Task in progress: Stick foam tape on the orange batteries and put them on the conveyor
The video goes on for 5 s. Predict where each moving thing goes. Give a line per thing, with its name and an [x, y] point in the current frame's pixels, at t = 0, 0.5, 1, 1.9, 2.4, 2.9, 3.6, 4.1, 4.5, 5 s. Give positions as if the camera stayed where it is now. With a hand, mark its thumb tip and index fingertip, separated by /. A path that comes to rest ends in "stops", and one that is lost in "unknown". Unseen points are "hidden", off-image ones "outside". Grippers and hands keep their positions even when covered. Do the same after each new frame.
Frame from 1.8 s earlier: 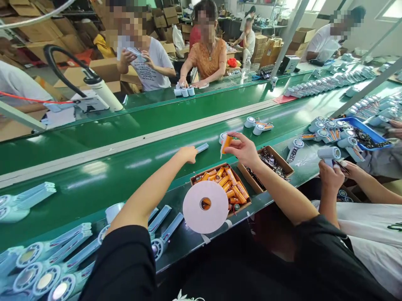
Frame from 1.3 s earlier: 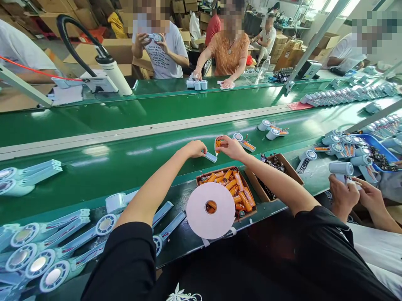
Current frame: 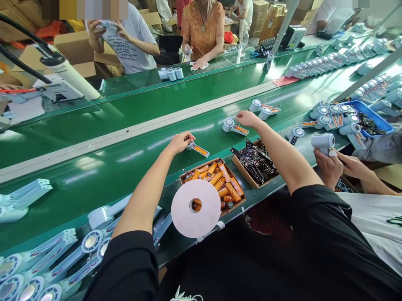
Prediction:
white foam tape roll: [196, 208] [196, 208] [196, 208] [155, 211] [163, 213] [175, 212] [200, 212] stops
orange battery: hidden hidden hidden hidden [195, 219] [205, 223] [252, 212] [261, 207] [182, 177] [158, 167]
light blue fan housing: [195, 148] [202, 147] [203, 154] stops
light blue fan housing: [106, 214] [106, 214] [106, 214] [106, 214] [106, 214] [106, 214] [106, 214] [116, 209] [154, 173] [158, 172]
left hand: [192, 141]/[193, 141] [196, 140]/[196, 141] [207, 164]/[208, 149] [169, 232]/[155, 222] [170, 234]/[167, 220] [188, 230]/[182, 216] [132, 216]/[138, 208] [121, 207]/[123, 204] [155, 176]/[158, 176] [155, 169]/[159, 166]
right hand: [236, 119]/[236, 118] [236, 130]/[236, 128] [241, 120]/[245, 113] [215, 175]/[204, 171] [198, 216]/[191, 204] [206, 213]/[208, 195] [255, 197]/[264, 182] [268, 194]/[277, 183] [194, 163]/[202, 146] [161, 169]/[159, 162]

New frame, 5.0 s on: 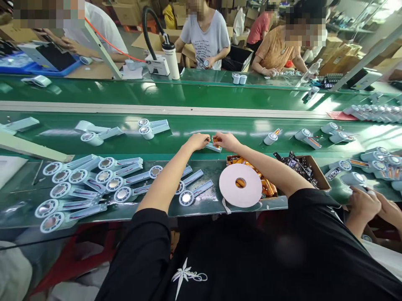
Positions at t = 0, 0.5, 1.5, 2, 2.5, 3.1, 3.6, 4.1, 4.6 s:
white foam tape roll: [240, 185] [240, 185] [231, 182] [191, 169] [208, 178] [213, 180] [214, 179] [221, 180] [236, 190]
orange battery: [215, 140] [216, 146] [248, 140] stops
orange battery: hidden hidden hidden hidden [259, 162] [242, 182] [247, 183] [252, 181] [336, 167]
light blue fan housing: [210, 145] [213, 147] [239, 143] stops
left hand: [207, 143]/[209, 143] [211, 143]/[213, 143] [222, 193]/[233, 185] [201, 187]/[190, 169] [209, 198]/[209, 180] [210, 198]/[218, 183] [207, 193]/[223, 184] [215, 196]/[230, 186] [237, 203]/[246, 188]
right hand: [214, 144]/[213, 139] [216, 150]/[213, 143] [269, 185]/[263, 172] [252, 175]/[246, 168] [258, 161]/[254, 160] [247, 190]/[243, 182] [245, 194]/[239, 174] [251, 194]/[246, 175] [333, 164]/[328, 158]

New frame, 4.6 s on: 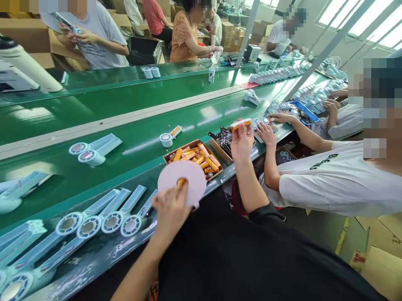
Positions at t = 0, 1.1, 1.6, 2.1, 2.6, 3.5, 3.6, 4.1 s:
white foam tape roll: [182, 183] [184, 156] [184, 156] [184, 156] [184, 156] [120, 172] [129, 172] [114, 195]
orange battery: [241, 125] [231, 142] [151, 124] hidden hidden [165, 122] stops
light blue fan housing: [82, 216] [102, 181] [156, 143] [160, 141] [161, 133] [165, 132] [165, 132] [171, 133]
left hand: [189, 194]/[189, 176] [100, 183]/[102, 186] [155, 147]/[157, 149] [159, 137]/[161, 138] [160, 131]/[160, 131] [141, 189]/[124, 175] [144, 189]/[130, 175] [134, 208]/[117, 197]
right hand: [235, 124]/[235, 121] [234, 159]/[237, 149] [158, 132]/[154, 124] [166, 143]/[164, 140] [166, 138]/[165, 136] [187, 157]/[184, 157] [184, 138]/[180, 136] [174, 130]/[173, 128]

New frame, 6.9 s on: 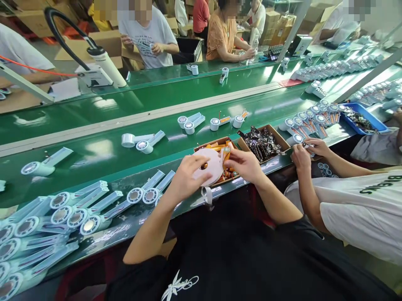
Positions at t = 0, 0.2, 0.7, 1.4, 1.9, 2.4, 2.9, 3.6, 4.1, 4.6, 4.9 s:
white foam tape roll: [207, 166] [211, 170] [207, 162] [204, 167] [204, 167] [204, 167] [204, 167] [204, 167] [204, 167] [204, 166] [198, 163]
orange battery: [226, 156] [220, 174] [221, 180] [237, 140] [206, 124] [207, 128] hidden hidden hidden [235, 121] [235, 121]
light blue fan housing: [193, 125] [193, 125] [193, 125] [204, 122] [204, 131] [207, 130] [216, 124] [227, 121] stops
light blue fan housing: [187, 120] [187, 120] [187, 120] [187, 120] [187, 120] [187, 120] [187, 120] [175, 126] [180, 151] stops
light blue fan housing: [149, 144] [149, 144] [149, 144] [149, 144] [149, 144] [149, 144] [159, 123] [143, 169] [142, 177] stops
light blue fan housing: [133, 140] [133, 140] [133, 140] [133, 140] [133, 140] [133, 140] [133, 140] [133, 140] [161, 135] [147, 163] [147, 163]
left hand: [211, 174]/[212, 158] [219, 165]/[222, 162] [218, 174]/[221, 176] [205, 127]/[204, 127] [202, 125]/[203, 126] [206, 125]/[207, 124] [190, 128]/[185, 122] [150, 169]/[151, 171] [161, 140]/[160, 130] [188, 178]/[193, 160] [200, 182]/[203, 164]
right hand: [224, 159]/[220, 153] [219, 178]/[215, 177] [218, 193]/[212, 182] [235, 147]/[231, 135] [205, 130]/[204, 123] [209, 135]/[207, 128] [218, 129]/[218, 127] [186, 137]/[179, 126] [194, 144]/[189, 139] [233, 163]/[230, 163] [228, 181]/[221, 170]

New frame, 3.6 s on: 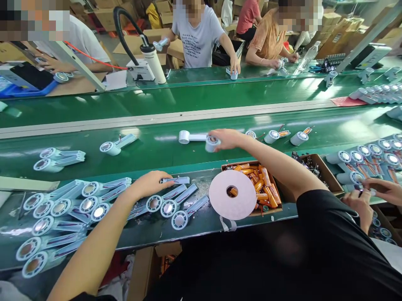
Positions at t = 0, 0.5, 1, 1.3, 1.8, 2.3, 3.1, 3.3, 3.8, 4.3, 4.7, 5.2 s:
white foam tape roll: [232, 194] [232, 194] [232, 193] [229, 192] [216, 185] [222, 191] [224, 185] [221, 186] [246, 189] [247, 196] [252, 201] [243, 201]
orange battery: hidden hidden hidden hidden [263, 190] [286, 199] [267, 201] [278, 197] [315, 182] [310, 197] [317, 188] [306, 202]
light blue fan housing: [212, 144] [211, 172] stops
light blue fan housing: [190, 137] [190, 143] [172, 173] stops
left hand: [173, 179]/[173, 179] [189, 148]/[190, 137] [212, 204]/[221, 183] [225, 214]/[234, 196] [213, 206]/[218, 189] [217, 210]/[226, 197] [212, 204]/[231, 194] [229, 209]/[232, 192] [255, 222]/[250, 195] [257, 223]/[254, 201] [250, 230]/[257, 210] [247, 231]/[252, 212]
right hand: [216, 151]/[211, 138] [228, 167]/[221, 158] [273, 206]/[268, 202] [266, 233]/[256, 210] [258, 195]/[247, 187] [283, 202]/[285, 193] [261, 204]/[254, 179] [265, 195]/[264, 181] [312, 184]/[324, 168] [294, 194]/[306, 181] [314, 186]/[329, 172] [287, 198]/[299, 182]

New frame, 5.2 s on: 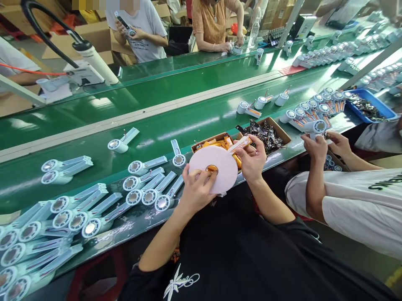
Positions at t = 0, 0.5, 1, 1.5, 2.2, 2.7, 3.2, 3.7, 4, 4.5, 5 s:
white foam tape roll: [213, 170] [206, 151] [196, 144] [196, 144] [196, 144] [196, 144] [195, 144] [184, 150] [165, 160] [177, 173] [192, 182]
orange battery: [240, 145] [267, 138] [276, 146] [256, 127] [187, 114] [194, 122] [197, 121] [204, 119] stops
orange battery: hidden hidden hidden hidden hidden hidden hidden hidden hidden [214, 137] [206, 154]
light blue fan housing: [178, 156] [178, 156] [176, 155] [179, 124] [187, 122] [190, 121] [190, 117] [195, 117] stops
left hand: [218, 190]/[218, 174] [199, 169]/[195, 153] [179, 159]/[177, 156] [175, 139]/[179, 134] [187, 118]/[188, 119] [190, 117]/[191, 118] [195, 130]/[194, 123] [187, 165]/[186, 150] [180, 176]/[165, 160] [188, 191]/[176, 172] [194, 201]/[192, 186]
right hand: [233, 150]/[244, 136] [262, 138]/[274, 128] [273, 146]/[282, 139] [254, 129]/[263, 118] [193, 122]/[189, 118] [196, 126]/[194, 123] [198, 126]/[197, 125] [204, 143]/[205, 147] [204, 192]/[206, 192] [212, 138]/[212, 136] [215, 164]/[213, 161]

